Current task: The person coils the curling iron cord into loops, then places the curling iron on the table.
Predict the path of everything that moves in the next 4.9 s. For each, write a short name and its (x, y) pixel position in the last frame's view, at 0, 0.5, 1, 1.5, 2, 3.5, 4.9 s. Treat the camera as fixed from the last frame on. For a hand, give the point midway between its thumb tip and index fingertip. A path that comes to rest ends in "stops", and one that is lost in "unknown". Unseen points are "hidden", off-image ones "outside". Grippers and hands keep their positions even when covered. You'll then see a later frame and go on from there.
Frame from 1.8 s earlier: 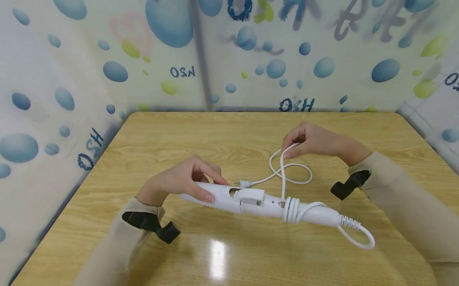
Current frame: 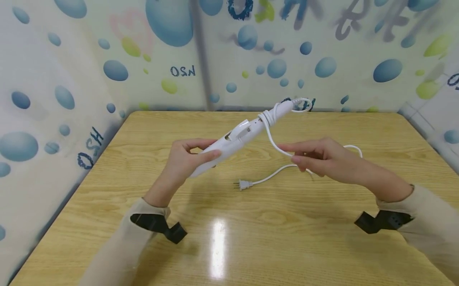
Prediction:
white curling iron with cord: (245, 135) (254, 138) (263, 161) (261, 189) (258, 199) (254, 168) (253, 148)
left hand: (215, 147) (217, 152) (219, 167) (214, 185) (213, 190) (216, 170) (214, 157)
right hand: (282, 154) (284, 155) (286, 157) (284, 165) (277, 157) (288, 155) (279, 169)

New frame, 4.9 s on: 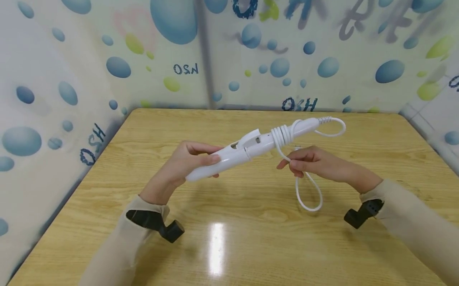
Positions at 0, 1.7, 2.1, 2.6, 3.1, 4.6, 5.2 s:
white curling iron with cord: (257, 146) (250, 151) (258, 164) (258, 169) (259, 171) (248, 132) (247, 130)
left hand: (218, 155) (205, 159) (212, 167) (216, 172) (223, 173) (216, 143) (211, 141)

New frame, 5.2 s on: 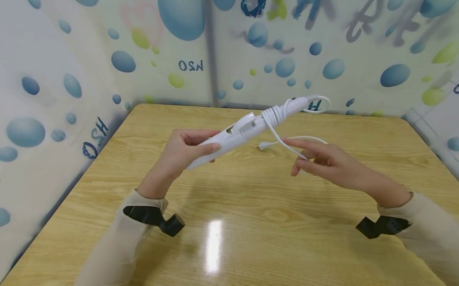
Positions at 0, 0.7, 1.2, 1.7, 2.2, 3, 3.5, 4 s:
white curling iron with cord: (252, 130) (237, 123) (244, 125) (260, 160) (261, 189) (261, 191) (256, 170) (255, 145)
left hand: (217, 139) (203, 135) (205, 139) (216, 161) (221, 182) (226, 185) (226, 171) (224, 151)
right hand: (287, 155) (283, 172) (284, 172) unknown

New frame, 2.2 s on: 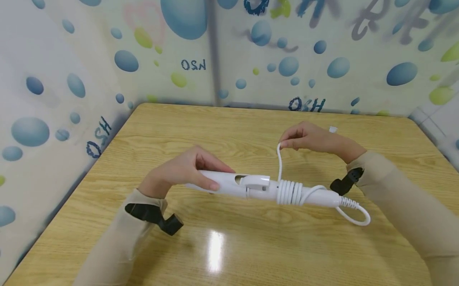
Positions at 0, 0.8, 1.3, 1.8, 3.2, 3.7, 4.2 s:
white curling iron with cord: (264, 190) (263, 192) (259, 170) (258, 145) (271, 160) (272, 192) (270, 201)
left hand: (223, 182) (228, 185) (228, 171) (226, 151) (227, 162) (225, 182) (226, 188)
right hand: (278, 146) (282, 138) (282, 142) (285, 152) (296, 168) (293, 169) (289, 156)

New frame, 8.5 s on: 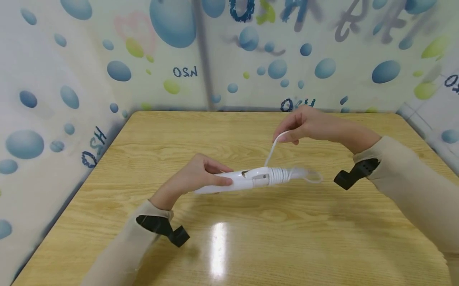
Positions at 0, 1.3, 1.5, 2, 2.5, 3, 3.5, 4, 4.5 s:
white curling iron with cord: (261, 177) (264, 150) (269, 158) (271, 198) (268, 206) (262, 185) (264, 176) (265, 172) hidden
left hand: (228, 177) (223, 159) (226, 164) (224, 186) (221, 194) (226, 183) (233, 176) (236, 171) unknown
right hand: (273, 140) (277, 174) (274, 179) (275, 193) (277, 184) (276, 168) (282, 168) (284, 164) unknown

